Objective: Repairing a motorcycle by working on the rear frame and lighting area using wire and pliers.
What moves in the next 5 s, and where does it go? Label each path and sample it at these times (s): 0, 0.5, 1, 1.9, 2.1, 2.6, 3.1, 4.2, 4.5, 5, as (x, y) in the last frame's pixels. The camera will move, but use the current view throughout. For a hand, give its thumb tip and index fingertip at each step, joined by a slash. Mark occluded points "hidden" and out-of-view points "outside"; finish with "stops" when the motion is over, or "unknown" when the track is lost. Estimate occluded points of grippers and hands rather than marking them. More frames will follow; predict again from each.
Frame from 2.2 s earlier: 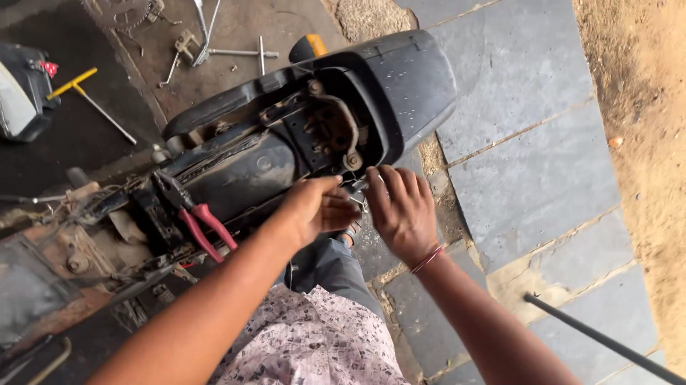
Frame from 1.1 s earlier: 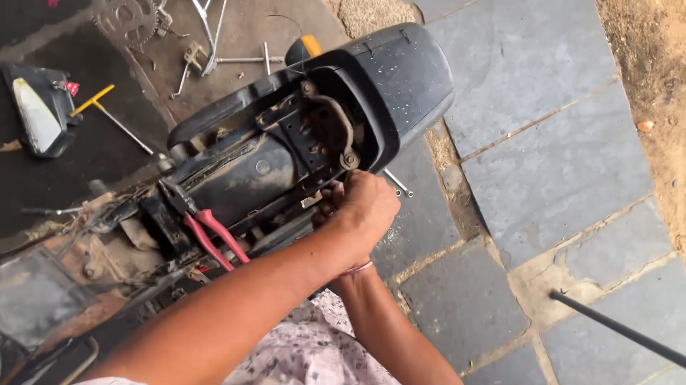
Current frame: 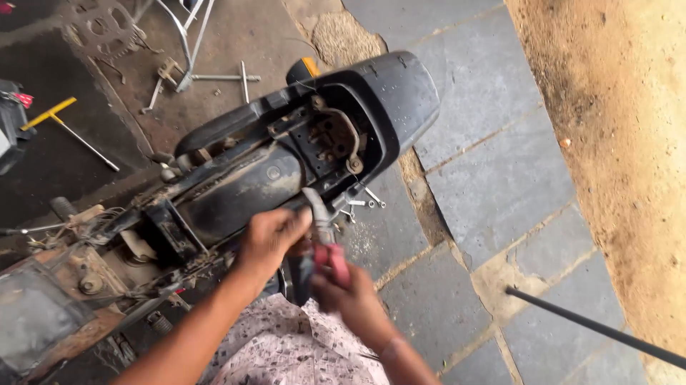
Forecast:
red-handled pliers: (327, 244) (438, 277) (418, 250) (399, 231) (386, 209) (375, 199) (368, 202) (361, 201) stops
thin metal tie wire: (353, 184) (362, 178) (362, 180) (355, 182) (356, 178) (356, 172) stops
left hand: (301, 211)/(305, 228) (347, 182)/(370, 181) (350, 190)/(366, 191) (368, 192)/(363, 199) (366, 194)/(360, 197) (368, 195)/(358, 199) (363, 201)/(357, 199) (387, 195)/(374, 203) (389, 192)/(379, 199) (370, 187)/(376, 201)
right hand: (317, 282)/(316, 269) (429, 306)/(423, 292) (416, 275)/(412, 275) (399, 261)/(404, 245) (399, 243)/(406, 212) (390, 234)/(400, 200) (375, 239)/(391, 207) (356, 264)/(395, 223) (380, 253)/(401, 219) (357, 257)/(358, 269)

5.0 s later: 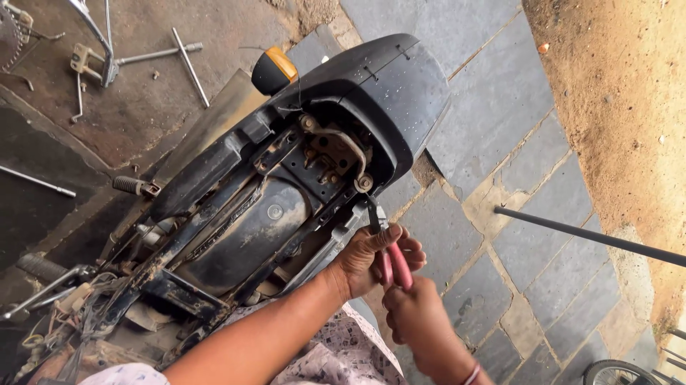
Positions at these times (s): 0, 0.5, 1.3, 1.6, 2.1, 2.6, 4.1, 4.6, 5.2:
red-handled pliers: (386, 242) (391, 247) (394, 244) (390, 244) (400, 235) (378, 239) (463, 223) (430, 235) (417, 242)
left hand: (396, 229)/(401, 234) (405, 231)/(403, 221) (410, 225)/(405, 217) (413, 217)/(400, 215) (381, 216)/(371, 215) (342, 220)/(346, 210) (357, 195)/(364, 201) (368, 199)/(366, 207) (373, 208)/(365, 212)
right hand: (388, 286)/(390, 295) (404, 284)/(397, 280) (415, 270)/(402, 282) (399, 285)/(430, 258) (413, 266)/(432, 253) (371, 283)/(371, 284) (472, 258)/(455, 241) (458, 266)/(436, 247) (425, 277)/(417, 267)

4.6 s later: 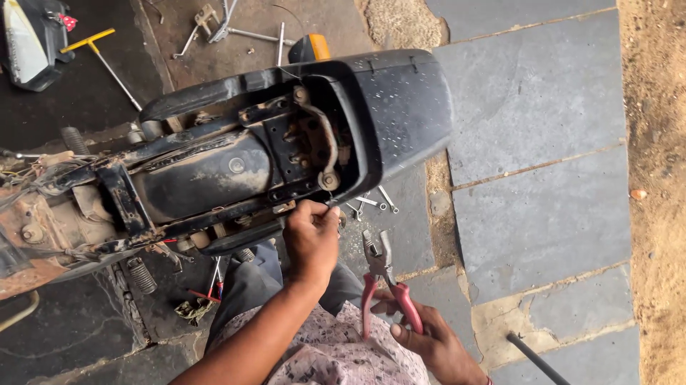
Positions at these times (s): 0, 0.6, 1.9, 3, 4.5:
red-handled pliers: (384, 283) (361, 277) (433, 317) (424, 325) (417, 317)
left hand: (336, 208)/(331, 214) (330, 212)/(318, 211) (327, 225)/(323, 224) (324, 217)/(319, 215) (317, 216)/(313, 207)
right hand: (393, 330)/(386, 302) (346, 314)/(348, 304) (417, 344)/(415, 338) (404, 352)/(404, 350) (399, 353)/(403, 338)

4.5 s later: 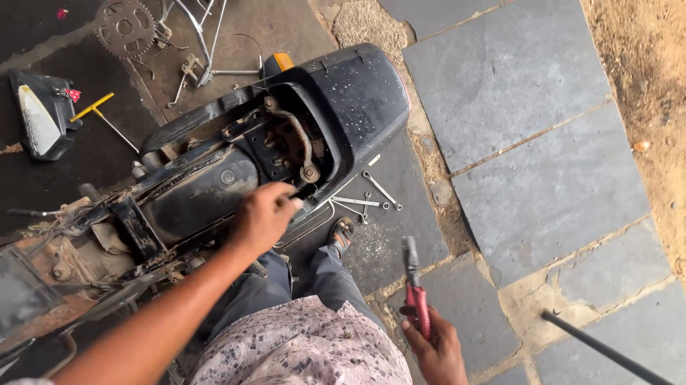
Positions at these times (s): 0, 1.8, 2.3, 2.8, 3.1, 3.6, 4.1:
red-handled pliers: (415, 287) hidden (319, 246) (317, 239) (317, 240) (302, 236) (297, 235)
thin metal tie wire: (308, 190) hidden (294, 201) (299, 194) (300, 195) (293, 187) (303, 190)
left hand: (298, 204)/(295, 198) (292, 193)/(298, 187) (287, 190)/(293, 195) (289, 186)/(296, 192) (294, 182)/(304, 189) (291, 183)/(292, 179) (277, 230)/(275, 183)

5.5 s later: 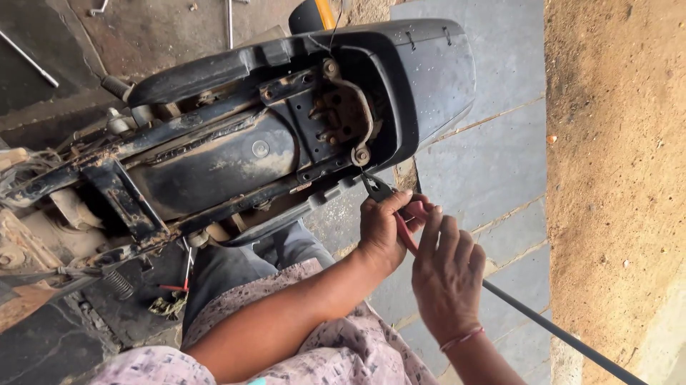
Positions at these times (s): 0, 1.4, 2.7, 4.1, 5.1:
red-handled pliers: (398, 213) (405, 227) (397, 215) (372, 218) (400, 248)
left hand: (407, 193)/(415, 204) (381, 203)/(388, 207) (369, 192)/(374, 191) (336, 190)/(337, 186) (346, 189)/(343, 189)
right hand: (434, 251)/(444, 209) (432, 277)/(428, 226) (419, 262)/(425, 221) (368, 262)/(369, 270) (409, 289)/(385, 272)

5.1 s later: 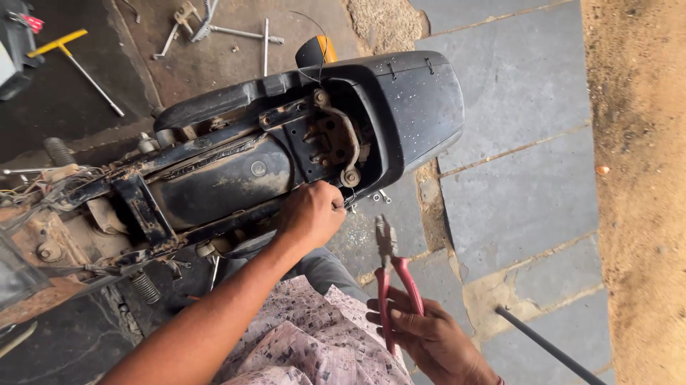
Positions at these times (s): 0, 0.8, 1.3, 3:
red-handled pliers: (391, 269) (424, 254) (422, 250) hidden
left hand: (340, 209)/(338, 209) (337, 192)/(336, 165) (334, 180)/(333, 157) (386, 133)/(379, 117)
right hand: (396, 312)/(378, 293) (428, 286)/(412, 275) (429, 283)/(415, 273) unknown

